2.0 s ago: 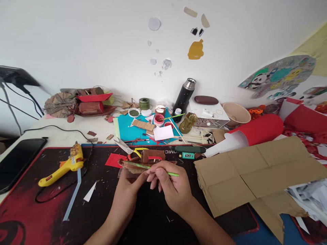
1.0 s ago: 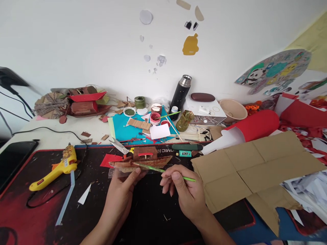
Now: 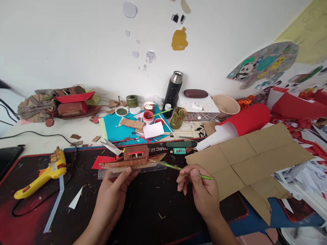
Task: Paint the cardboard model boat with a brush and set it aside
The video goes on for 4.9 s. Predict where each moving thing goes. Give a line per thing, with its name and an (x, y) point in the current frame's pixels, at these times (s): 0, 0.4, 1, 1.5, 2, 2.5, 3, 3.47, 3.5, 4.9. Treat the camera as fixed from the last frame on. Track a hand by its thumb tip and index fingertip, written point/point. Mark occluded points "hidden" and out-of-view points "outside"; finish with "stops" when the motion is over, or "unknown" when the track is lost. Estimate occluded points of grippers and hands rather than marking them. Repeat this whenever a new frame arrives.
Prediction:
green-handled paintbrush: (180, 169) (168, 171) (184, 169) (190, 168) (184, 168) (184, 169) (178, 169) (191, 167) (192, 167) (193, 164)
left hand: (136, 168)/(127, 160) (135, 166)/(127, 160) (132, 163)/(126, 158) (134, 164)/(126, 160) (134, 164)/(125, 161) (135, 165)/(126, 159) (135, 165)/(126, 160) (133, 164)/(125, 162) (133, 164)/(125, 162) (130, 163)/(124, 159)
right hand: (191, 167)/(180, 173) (179, 169)/(168, 176) (196, 167)/(184, 173) (203, 166)/(192, 172) (197, 166)/(186, 173) (198, 168)/(187, 174) (190, 167)/(179, 174) (205, 167)/(193, 172) (205, 167)/(193, 172) (208, 163)/(196, 169)

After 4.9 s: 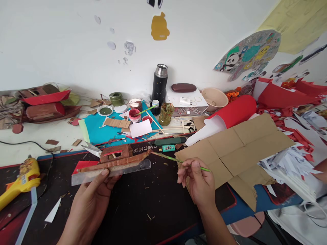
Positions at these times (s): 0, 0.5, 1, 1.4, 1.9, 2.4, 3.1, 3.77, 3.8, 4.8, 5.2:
brown cardboard model boat: (115, 160) (115, 160) (114, 160) (115, 160) (114, 159) (114, 160) (116, 161) (116, 161) (116, 161) (113, 161) (108, 159)
green-handled paintbrush: (180, 161) (179, 163) (175, 165) (178, 164) (183, 160) (181, 160) (169, 167) (171, 167) (171, 167) (174, 157) (166, 154)
left hand: (113, 166)/(107, 162) (111, 166)/(106, 162) (111, 165)/(106, 164) (111, 166)/(106, 165) (113, 168)/(104, 167) (111, 167)/(105, 167) (118, 174)/(105, 171) (117, 174)/(105, 167) (117, 175)/(105, 167) (111, 171)/(102, 169) (103, 167)/(97, 165)
right hand: (194, 160)/(183, 166) (193, 160)/(183, 168) (190, 164)/(179, 170) (193, 162)/(182, 169) (197, 159)/(187, 165) (197, 159)/(186, 166) (181, 165)/(170, 172) (184, 164)/(174, 172) (185, 164)/(175, 171) (184, 159)/(173, 159) (164, 165)/(160, 162)

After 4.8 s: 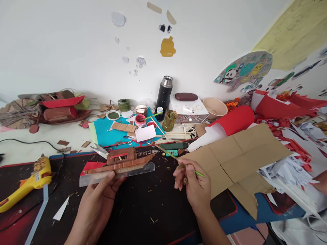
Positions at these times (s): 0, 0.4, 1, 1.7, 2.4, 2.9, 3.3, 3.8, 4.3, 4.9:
brown cardboard model boat: (121, 162) (118, 159) (120, 161) (119, 164) (117, 163) (114, 166) (94, 166) (115, 162) (122, 165) (122, 164)
green-handled paintbrush: (178, 160) (171, 156) (160, 155) (159, 157) (162, 160) (165, 160) (174, 157) (188, 153) (183, 153) (171, 155)
metal ruler: (118, 174) (116, 171) (118, 175) (118, 178) (124, 179) (120, 191) (129, 189) (143, 176) stops
left hand: (119, 171)/(110, 170) (113, 167)/(107, 166) (111, 172)/(108, 169) (110, 175)/(110, 172) (117, 182)/(110, 167) (112, 177)/(105, 173) (99, 178)/(87, 168) (118, 178)/(130, 165) (94, 168)/(102, 153) (124, 181)/(127, 182)
right hand: (188, 162)/(177, 162) (169, 167)/(165, 164) (152, 167)/(154, 167) (152, 166)/(153, 168) (156, 169)/(158, 171) (162, 171)/(164, 171) (172, 167)/(175, 168) (186, 161)/(188, 162) (181, 161)/(183, 163) (167, 164)/(168, 166)

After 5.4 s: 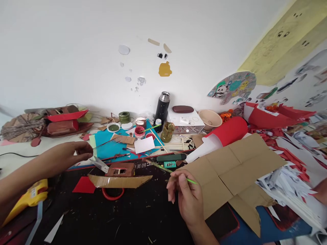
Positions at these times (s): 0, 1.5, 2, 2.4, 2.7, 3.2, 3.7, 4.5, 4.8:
green-handled paintbrush: (171, 172) (151, 111) (150, 111) (151, 111) (153, 108) (162, 162) (158, 188) (148, 195) (159, 189)
right hand: (181, 172)/(171, 176) (150, 105)/(149, 113) (150, 105)/(150, 113) (149, 107)/(149, 114) (153, 98)/(153, 110) (173, 152)/(165, 161) (169, 185)/(158, 191) (154, 195)/(142, 204) (164, 188)/(153, 193)

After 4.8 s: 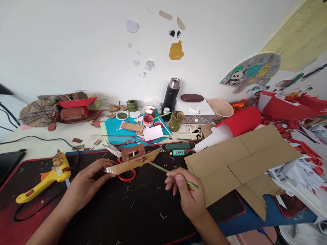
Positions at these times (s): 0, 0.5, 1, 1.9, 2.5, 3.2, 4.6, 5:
green-handled paintbrush: (171, 174) (167, 173) (176, 168) (178, 167) (179, 166) (179, 165) (185, 160) (180, 163)
right hand: (176, 173)/(165, 177) (172, 172)/(160, 177) (181, 169)/(170, 172) (184, 166)/(173, 170) (184, 165)/(173, 168) (185, 166)/(175, 167) (193, 161)/(183, 162) (188, 164)/(178, 165)

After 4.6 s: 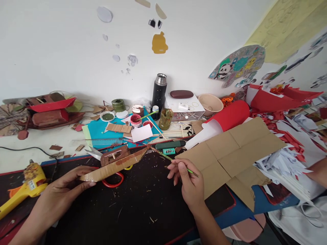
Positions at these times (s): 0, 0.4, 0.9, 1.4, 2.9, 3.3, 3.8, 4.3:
green-handled paintbrush: (173, 160) (168, 164) (172, 161) (166, 166) (149, 180) (151, 178) (148, 180) (136, 186)
right hand: (181, 161)/(171, 162) (176, 165)/(166, 166) (179, 161)/(170, 163) (172, 168)/(163, 169) (152, 185)/(141, 187) (155, 181)/(145, 184) (153, 184)/(142, 187) (138, 193)/(126, 196)

